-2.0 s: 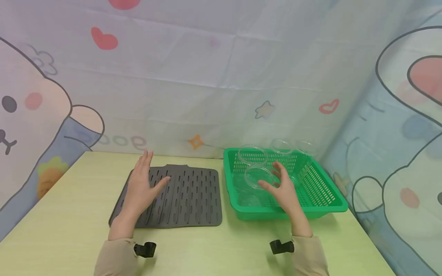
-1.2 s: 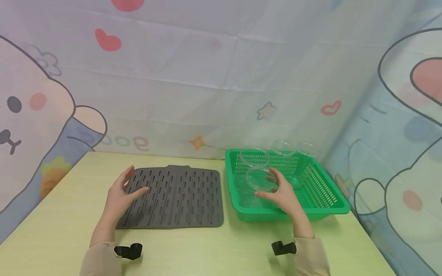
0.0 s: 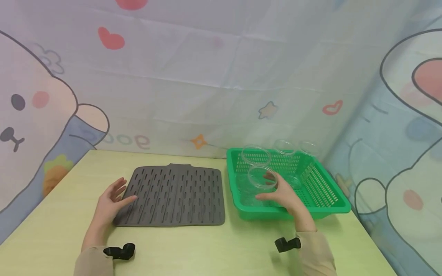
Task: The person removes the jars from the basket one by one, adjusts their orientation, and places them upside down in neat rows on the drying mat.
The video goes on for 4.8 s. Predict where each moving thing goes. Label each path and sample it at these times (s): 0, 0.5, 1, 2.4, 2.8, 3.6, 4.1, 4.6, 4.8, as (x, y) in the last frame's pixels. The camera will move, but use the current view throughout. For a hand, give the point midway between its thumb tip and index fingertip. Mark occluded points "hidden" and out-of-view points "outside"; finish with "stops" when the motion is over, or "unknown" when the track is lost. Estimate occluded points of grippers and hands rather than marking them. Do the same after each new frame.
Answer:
wide clear plastic jar: (260, 191) (262, 187) (266, 175) (212, 156) (197, 164) (186, 177) (186, 177) (183, 177) (180, 175)
left hand: (133, 183) (132, 182) (131, 179) (149, 174) (157, 175) (167, 175) (169, 176) (168, 175) (165, 174)
right hand: (257, 179) (260, 175) (263, 162) (200, 152) (183, 163) (173, 177) (174, 178) (175, 177) (188, 166)

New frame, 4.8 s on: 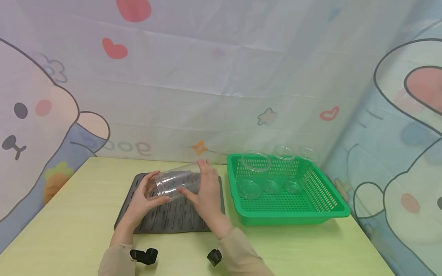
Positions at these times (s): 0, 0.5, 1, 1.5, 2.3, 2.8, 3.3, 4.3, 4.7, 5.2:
wide clear plastic jar: (181, 182) (180, 180) (182, 180) (185, 181) (188, 183) (191, 181) (194, 176) (210, 169) stops
left hand: (166, 181) (163, 180) (166, 180) (168, 181) (171, 182) (163, 180) (151, 182) (134, 187) (131, 189) (132, 190)
right hand: (189, 173) (209, 167) (212, 175) (204, 177) (198, 179) (201, 176) (206, 168) (212, 163) stops

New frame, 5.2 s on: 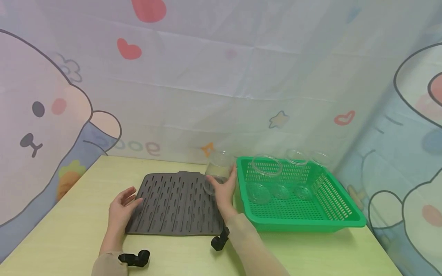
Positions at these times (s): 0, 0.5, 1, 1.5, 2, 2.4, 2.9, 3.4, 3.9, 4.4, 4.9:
right hand: (221, 166) (219, 167) (219, 168) (215, 164) (224, 152) (256, 139) (306, 131) (320, 142) (317, 157) (315, 163) (313, 164)

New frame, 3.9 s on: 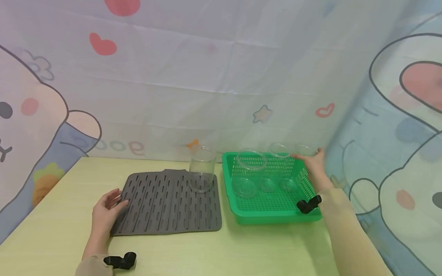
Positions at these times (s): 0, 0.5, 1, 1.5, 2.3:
slim clear plastic jar: (297, 168) (297, 168) (297, 168) (303, 164) (310, 138)
right hand: (300, 149) (299, 155) (296, 156) (300, 152) (304, 127)

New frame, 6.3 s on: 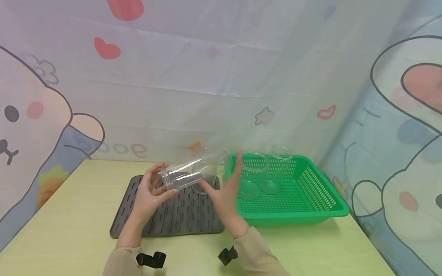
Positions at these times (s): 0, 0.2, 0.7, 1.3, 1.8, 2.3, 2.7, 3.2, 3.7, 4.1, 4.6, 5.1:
slim clear plastic jar: (196, 169) (196, 168) (197, 168) (199, 171) (200, 171) (200, 171) (200, 170) (196, 166) (184, 164) (177, 166) (175, 169) (176, 170)
left hand: (172, 174) (172, 174) (172, 176) (174, 176) (174, 175) (167, 174) (153, 175) (139, 181) (133, 186) (127, 188) stops
right hand: (216, 164) (223, 162) (211, 167) (202, 168) (203, 168) (204, 170) (203, 168) (196, 165) (185, 164) (179, 166) stops

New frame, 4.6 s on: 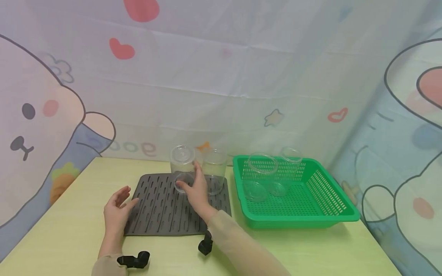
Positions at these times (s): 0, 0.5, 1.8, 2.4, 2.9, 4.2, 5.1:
right hand: (187, 168) (188, 169) (189, 167) (191, 173) (190, 179) (297, 137) (291, 159)

